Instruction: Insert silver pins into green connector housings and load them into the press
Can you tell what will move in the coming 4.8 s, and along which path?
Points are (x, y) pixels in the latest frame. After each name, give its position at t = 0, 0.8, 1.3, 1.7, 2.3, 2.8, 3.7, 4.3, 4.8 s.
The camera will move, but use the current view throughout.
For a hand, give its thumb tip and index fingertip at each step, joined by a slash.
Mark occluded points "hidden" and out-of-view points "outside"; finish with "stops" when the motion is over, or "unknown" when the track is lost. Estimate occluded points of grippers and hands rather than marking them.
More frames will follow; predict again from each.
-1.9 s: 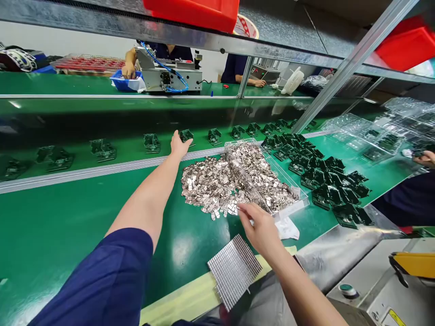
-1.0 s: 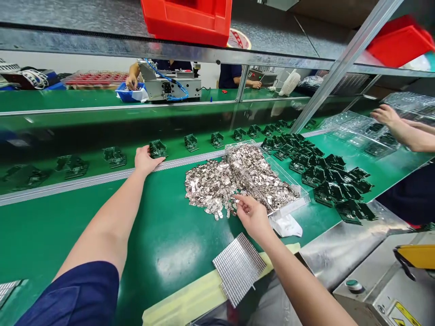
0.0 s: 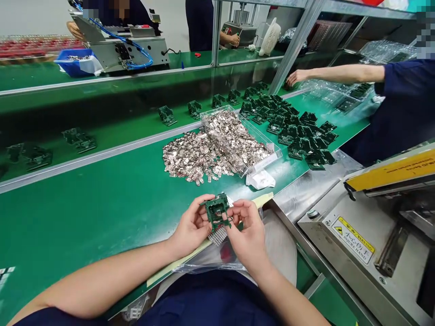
green connector housing: (218, 212) (216, 218) (239, 231) (239, 197) (244, 202) (241, 201) (246, 207) (249, 210) (371, 294)
left hand: (220, 225)/(214, 199) (217, 218)/(213, 205) (243, 233)/(235, 216) (246, 203)/(233, 190) (246, 207)/(238, 192) (241, 205)/(238, 192) (244, 211)/(240, 196) (241, 213)/(242, 198) (334, 274)/(342, 243)
right hand: (227, 217)/(233, 206) (220, 219)/(230, 215) (241, 231)/(253, 234) (251, 231)/(246, 230) (260, 216)/(257, 216) (242, 205)/(242, 210) (252, 209)/(255, 207) (248, 212)/(259, 208) outside/(397, 282)

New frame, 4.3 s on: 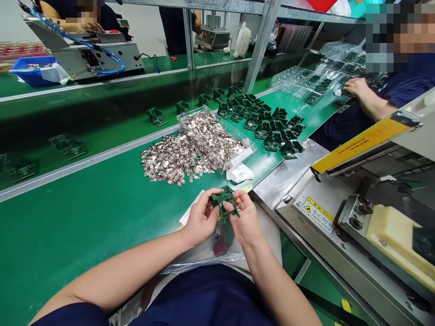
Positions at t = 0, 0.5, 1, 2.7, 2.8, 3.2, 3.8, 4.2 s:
green connector housing: (226, 202) (315, 252) outside hidden hidden hidden hidden hidden
green connector housing: hidden outside outside (131, 117) (138, 121) (149, 119) stops
green connector housing: (68, 146) (68, 146) (68, 146) (68, 146) (68, 146) (68, 146) (60, 177) (68, 187)
left hand: (220, 206)/(220, 192) (295, 244)/(302, 217) outside (141, 123)/(126, 110) (147, 122)/(130, 111) (97, 135)/(60, 123) (116, 185)/(83, 173) (119, 197)/(97, 183)
right hand: (223, 204)/(235, 198) (326, 287)/(340, 240) outside unknown

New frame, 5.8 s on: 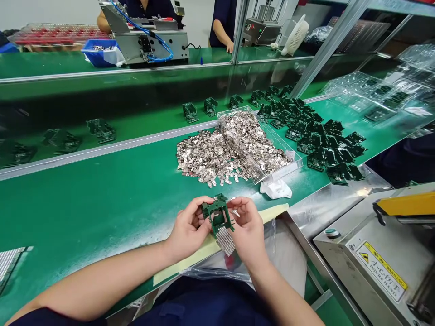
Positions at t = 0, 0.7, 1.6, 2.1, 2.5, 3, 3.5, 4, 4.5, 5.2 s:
green connector housing: (217, 215) (220, 222) (219, 229) (230, 217) (238, 208) (231, 191) (251, 213) (253, 211) (253, 213) (250, 221)
sheet of silver pins: (228, 237) (228, 237) (228, 237) (238, 234) (238, 241) (231, 231) (241, 233) (242, 235) (246, 234) (246, 234)
left hand: (217, 215)/(214, 202) (219, 223)/(216, 208) (219, 230)/(217, 215) (232, 222)/(228, 208) (243, 216)/(235, 200) (240, 202)/(229, 190) (257, 220)/(248, 203) (254, 214)/(247, 199) (258, 218)/(248, 202) (246, 224)/(246, 210)
right hand: (224, 210)/(231, 205) (224, 220)/(234, 218) (221, 231)/(235, 234) (257, 236)/(256, 235) (247, 238)/(238, 240) (249, 238)/(233, 234) (252, 258)/(245, 253) (243, 257)/(239, 268) (266, 252)/(260, 250) (249, 220)/(253, 231)

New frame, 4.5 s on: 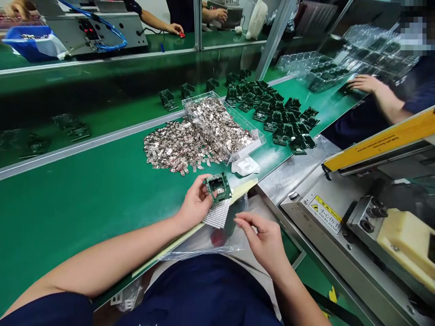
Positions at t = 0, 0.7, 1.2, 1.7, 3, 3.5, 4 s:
green connector housing: hidden hidden hidden outside (290, 217) (165, 102) (165, 101)
green connector housing: (218, 187) (216, 195) (242, 210) outside outside hidden hidden
left hand: (222, 191)/(215, 180) (214, 199)/(214, 187) (234, 209)/(238, 196) outside (291, 230)/(305, 211) (174, 111)/(162, 96) (132, 106)/(107, 91)
right hand: (235, 220)/(232, 220) (217, 195)/(222, 205) (245, 225)/(256, 193) outside unknown

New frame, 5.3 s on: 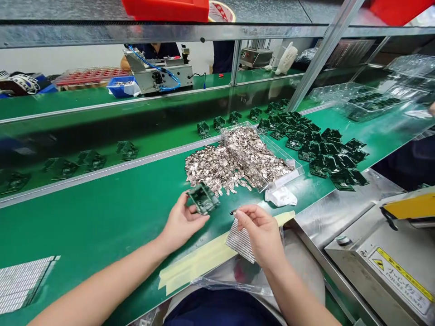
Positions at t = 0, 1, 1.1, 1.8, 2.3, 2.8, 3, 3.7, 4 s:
green connector housing: (203, 198) (228, 225) (228, 225) (261, 219) (263, 217) (262, 215) (263, 217) (269, 222) (295, 239)
sheet of silver pins: (243, 239) (243, 239) (243, 239) (243, 239) (253, 246) (250, 242) stops
left hand: (208, 215)/(198, 195) (227, 228)/(225, 214) (227, 228)/(225, 214) (265, 224)/(254, 209) (265, 221)/(256, 205) (266, 220)/(256, 204) (267, 222)/(259, 206) (267, 228)/(262, 212) (283, 242)/(285, 226)
right hand: (237, 211)/(237, 213) (233, 224)/(235, 224) (233, 225)/(236, 225) (273, 251)/(264, 259) (255, 261)/(251, 278) (268, 259)/(263, 264) (281, 239)/(276, 235) (269, 224)/(274, 223) (294, 256)/(311, 227)

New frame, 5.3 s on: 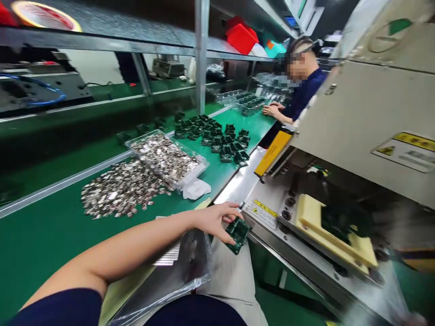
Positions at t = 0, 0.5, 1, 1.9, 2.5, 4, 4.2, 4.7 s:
green connector housing: (237, 234) (233, 226) (86, 146) (109, 144) stops
green connector housing: outside outside outside (6, 221) (18, 240) (60, 256) (84, 256) (144, 224)
left hand: (233, 249)/(244, 226) (224, 239)/(238, 219) (93, 148)/(77, 144) (37, 205)/(40, 205) (82, 239)/(68, 221) (117, 251)/(116, 240) (131, 250)/(130, 236) (165, 223)/(162, 212)

